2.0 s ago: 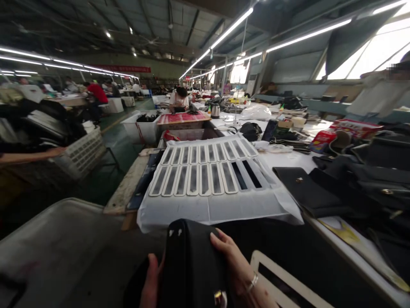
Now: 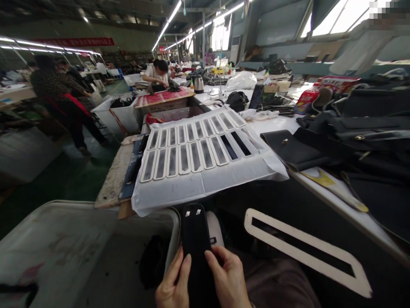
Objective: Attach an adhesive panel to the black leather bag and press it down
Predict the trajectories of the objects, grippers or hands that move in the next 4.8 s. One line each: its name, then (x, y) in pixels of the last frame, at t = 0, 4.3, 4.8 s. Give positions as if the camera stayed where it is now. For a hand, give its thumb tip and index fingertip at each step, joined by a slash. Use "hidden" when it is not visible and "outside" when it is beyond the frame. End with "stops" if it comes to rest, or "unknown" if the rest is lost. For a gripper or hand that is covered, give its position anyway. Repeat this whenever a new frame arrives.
right hand: (205, 249)/(202, 253) outside outside

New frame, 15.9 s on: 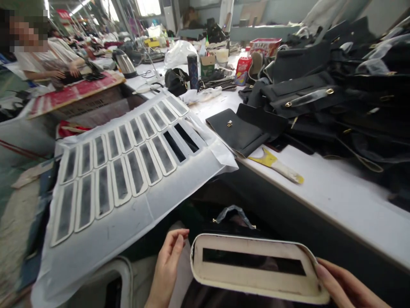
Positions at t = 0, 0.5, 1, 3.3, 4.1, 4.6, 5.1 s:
black leather bag with plastic-wrapped handle: hidden (241, 236) (241, 236) (241, 236) (251, 303) (242, 288) (238, 284)
beige oblong slotted frame: hidden (248, 256) (248, 256) (248, 256) (248, 256) (247, 268) hidden
grey adhesive panel with beige border: (163, 154) (163, 154) (158, 152) (166, 193) (294, 272) (272, 282) (254, 281)
left hand: (180, 235)/(186, 234) (179, 172)/(170, 160) (167, 169)/(165, 168) unknown

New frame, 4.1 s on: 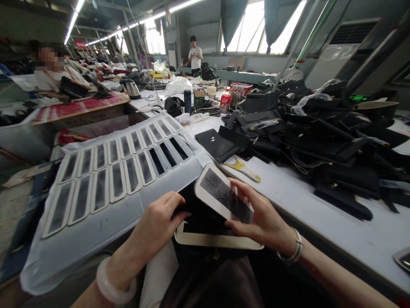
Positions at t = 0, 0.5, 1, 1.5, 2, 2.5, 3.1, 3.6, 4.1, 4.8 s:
black leather bag with plastic-wrapped handle: (217, 261) (214, 261) (211, 261) (209, 261) (207, 261) (200, 269) (193, 275) (189, 277) (188, 276) (189, 272)
grey adhesive panel with beige border: (224, 197) (219, 218) (210, 225) (207, 225) (211, 222) (212, 221) (216, 218) (218, 219) (221, 220) (222, 216)
left hand: (185, 211)/(184, 208) (181, 221)/(182, 214) unknown
right hand: (228, 219)/(229, 182) (232, 227)/(217, 197) (223, 234)/(202, 217) (216, 240)/(203, 223) (200, 230)/(189, 222) (194, 235)/(182, 224) (193, 231)/(180, 226) (190, 240)/(177, 229) (196, 239)/(180, 228) (199, 228)/(185, 214)

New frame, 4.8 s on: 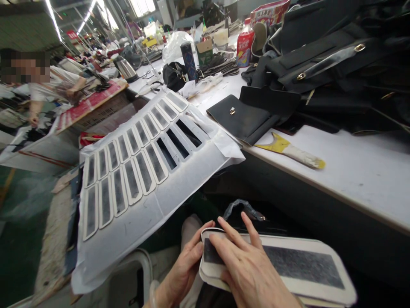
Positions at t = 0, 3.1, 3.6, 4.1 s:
black leather bag with plastic-wrapped handle: (224, 293) (268, 242) (262, 244) (262, 251)
grey adhesive panel with beige border: (274, 266) (279, 261) (271, 261) (261, 259)
left hand: (202, 242)/(211, 223) (329, 285)/(348, 275) (320, 283)/(351, 287) (331, 286)/(354, 294)
right hand: (230, 262)/(206, 243) (313, 227)/(291, 234) (325, 242)/(299, 244) (351, 280)/(324, 252)

